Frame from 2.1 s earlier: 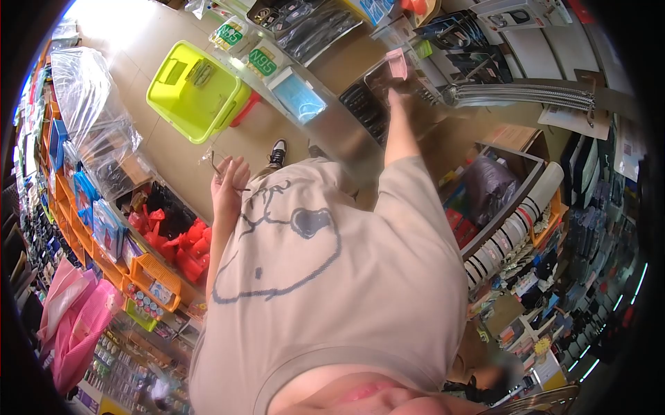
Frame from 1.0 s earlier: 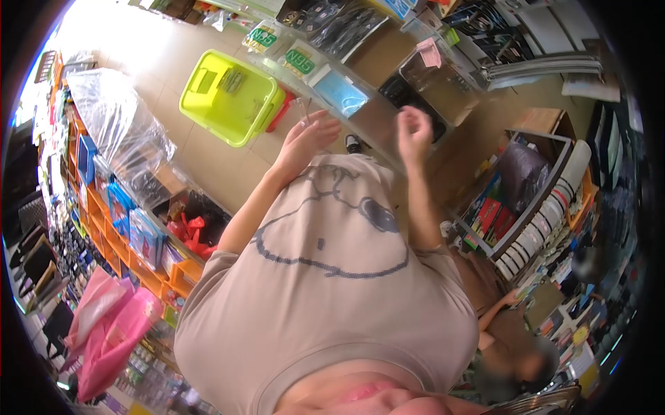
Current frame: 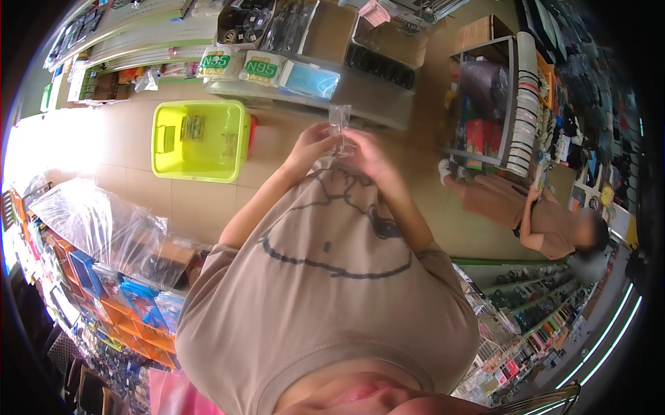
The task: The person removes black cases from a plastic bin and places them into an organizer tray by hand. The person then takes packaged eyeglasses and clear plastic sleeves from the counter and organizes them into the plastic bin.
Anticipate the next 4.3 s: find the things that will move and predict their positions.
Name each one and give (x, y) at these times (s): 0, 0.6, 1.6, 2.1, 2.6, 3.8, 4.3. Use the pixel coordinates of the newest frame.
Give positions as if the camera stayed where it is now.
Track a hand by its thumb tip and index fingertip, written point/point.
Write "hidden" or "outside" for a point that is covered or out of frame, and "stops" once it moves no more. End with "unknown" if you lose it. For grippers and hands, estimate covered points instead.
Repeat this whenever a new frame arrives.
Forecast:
dark-armed eyeglasses in clear sleeve: (340, 129) (340, 121) (407, 59) (392, 52) (385, 42) hidden hidden
left hand: (338, 140)/(336, 124) (332, 137)/(331, 122) (393, 52)/(397, 44) (377, 50)/(378, 45) (379, 47)/(381, 41) (339, 407)/outside outside
right hand: (346, 131)/(339, 130) (345, 120)/(341, 121) (408, 48)/(407, 50) (392, 44)/(394, 45) (380, 42)/(383, 44) (347, 160)/(345, 155) (356, 187)/(359, 183)

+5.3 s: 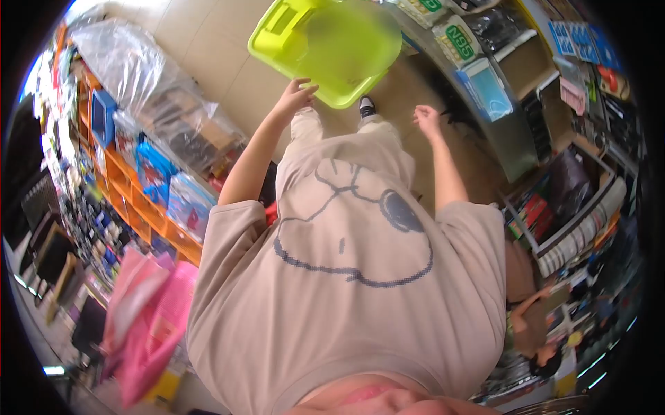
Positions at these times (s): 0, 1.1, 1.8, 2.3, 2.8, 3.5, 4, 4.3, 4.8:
bunch of eyeglasses in clear sleeves: hidden (349, 59) (349, 58) (346, 58) (331, 42) (263, 45) (249, 50) (295, 81) (384, 238)
left hand: (317, 86)/(309, 81) (324, 67)/(325, 57) (331, 62)/(338, 57) (332, 63)/(337, 60) (321, 29)/(334, 42) (264, 22)/(305, 44) (268, 5)/(319, 44) (280, 19)/(362, 78) (372, 163)/(420, 214)
right hand: (415, 109)/(415, 108) (337, 62)/(362, 72) (337, 59)/(363, 68) (335, 57)/(358, 62) (315, 42)/(333, 37) (242, 65)/(296, 32) (212, 83)/(241, 57) (246, 125)/(256, 122) (332, 250)/(340, 260)

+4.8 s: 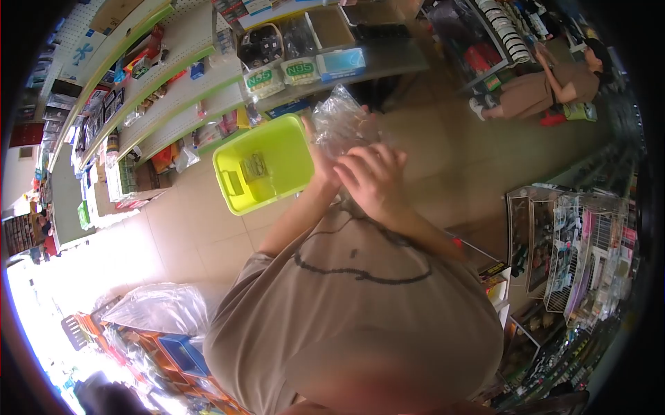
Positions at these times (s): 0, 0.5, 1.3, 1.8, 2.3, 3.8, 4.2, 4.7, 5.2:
bunch of eyeglasses in clear sleeves: (342, 124) (427, 146) (440, 102) (386, 44) (355, 40) (391, 39) (388, 37) (383, 23) (393, 13)
eyeglasses in clear sleeve: hidden (485, 167) (488, 99) (438, 63) (391, 22) (368, 17) (368, 14) hidden hidden
left hand: (299, 121)/(354, 108) (386, 127)/(432, 120) (409, 78)/(446, 88) (345, 39)/(384, 34) (314, 62)/(331, 33) (373, 62)/(359, 44) (368, 60)/(357, 42) (350, 39)/(361, 23) (360, 13)/(385, 8)
right hand: (344, 171)/(345, 161) (483, 177)/(490, 161) (492, 108)/(489, 101) (442, 62)/(439, 63) (390, 12)/(392, 13) (363, 19)/(368, 18) (362, 17)/(367, 14) (388, 15)/(386, 12) (405, 3)/(404, 1)

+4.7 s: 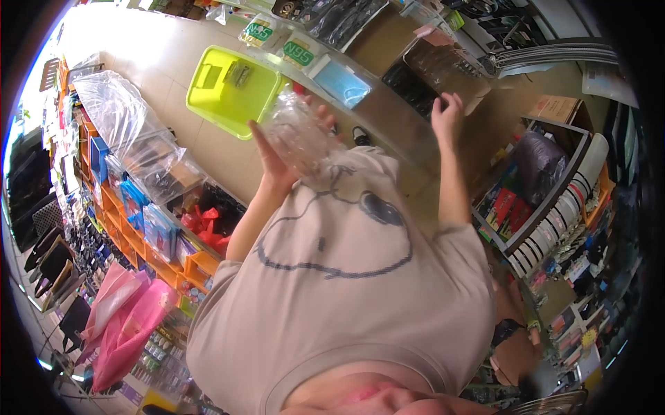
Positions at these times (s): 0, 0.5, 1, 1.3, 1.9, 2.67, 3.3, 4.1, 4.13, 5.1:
bunch of eyeglasses in clear sleeves: (299, 136) (341, 131) (345, 144) (337, 146) (300, 149) (296, 158) (291, 159) (296, 141) (299, 140) (344, 138)
eyeglasses in clear sleeve: hidden hidden (384, 137) (447, 145) (465, 93) (458, 79) (453, 72) hidden hidden hidden
left hand: (243, 124)/(309, 99) (304, 93)/(368, 109) (316, 99)/(375, 118) (297, 99)/(364, 111) (244, 137)/(303, 111) (238, 158)/(290, 121) (236, 159)/(287, 121) (240, 135)/(297, 109) (242, 131)/(301, 106) (311, 86)/(377, 103)
right hand: (438, 98)/(444, 93) (363, 143)/(373, 138) (384, 157)/(387, 155) (452, 148)/(447, 147) (463, 86)/(464, 91) (452, 80)/(455, 79) (444, 70)/(453, 74) (449, 82)/(464, 83) (449, 85)/(462, 86) (372, 134)/(379, 129)

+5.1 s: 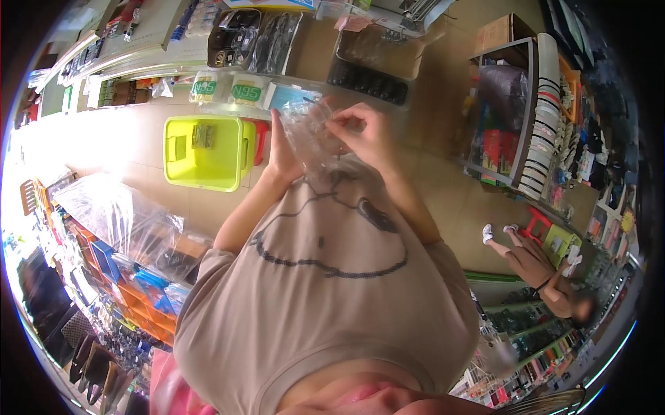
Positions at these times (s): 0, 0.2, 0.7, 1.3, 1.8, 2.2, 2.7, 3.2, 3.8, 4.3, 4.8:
bunch of eyeglasses in clear sleeves: (312, 140) (301, 142) (268, 169) (267, 188) (267, 189) (266, 190) (261, 181) (263, 157) (246, 163) (231, 171) (225, 161)
eyeglasses in clear sleeve: hidden (332, 101) (399, 67) (395, 54) (389, 51) (385, 49) hidden hidden hidden hidden hidden
eyeglasses in clear sleeve: hidden hidden hidden hidden hidden hidden hidden hidden hidden (262, 139) (357, 102)
left hand: (265, 109)/(326, 97) (253, 116)/(312, 100) (220, 164)/(264, 123) (222, 194)/(255, 146) unknown
right hand: (333, 125)/(338, 118) (344, 110)/(342, 107) (397, 59)/(401, 62) (389, 58)/(397, 55) (381, 52)/(395, 57) (376, 50)/(389, 53) (385, 54)/(395, 53) (288, 133)/(289, 129) (255, 156)/(261, 157) (268, 136)/(270, 135) (361, 97)/(365, 93)

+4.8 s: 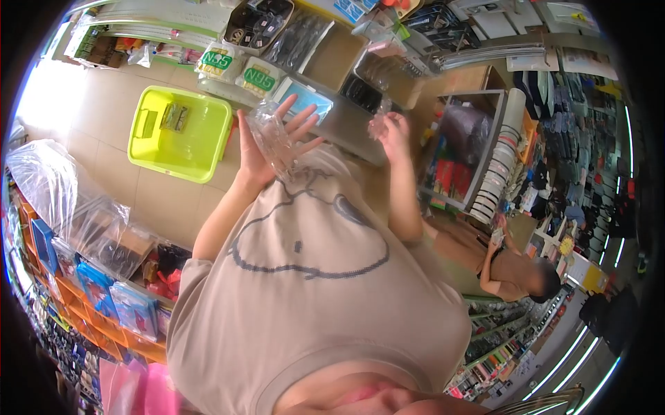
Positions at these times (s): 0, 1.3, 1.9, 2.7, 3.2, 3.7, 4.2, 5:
bunch of eyeglasses in clear sleeves: (272, 141) (311, 169) (312, 154) (321, 140) (306, 146) (312, 157) (315, 160) (307, 169)
eyeglasses in clear sleeve: (380, 119) (397, 80) hidden hidden hidden hidden hidden hidden
eyeglasses in clear sleeve: hidden hidden hidden hidden (330, 139) (381, 124) (387, 121) (405, 86)
left hand: (236, 111)/(296, 97) (261, 166)/(296, 121) (270, 143)/(301, 110) (304, 108)/(329, 99) (292, 115)/(324, 109) (302, 120)/(331, 119) (298, 123)/(324, 117) (282, 151)/(297, 134)
right hand: (386, 116)/(389, 114) (390, 78)/(395, 81) (391, 81)/(404, 81) (334, 130)/(330, 124) (338, 130)/(334, 132) (394, 129)/(387, 126) (392, 117)/(389, 117) (401, 86)/(405, 89)

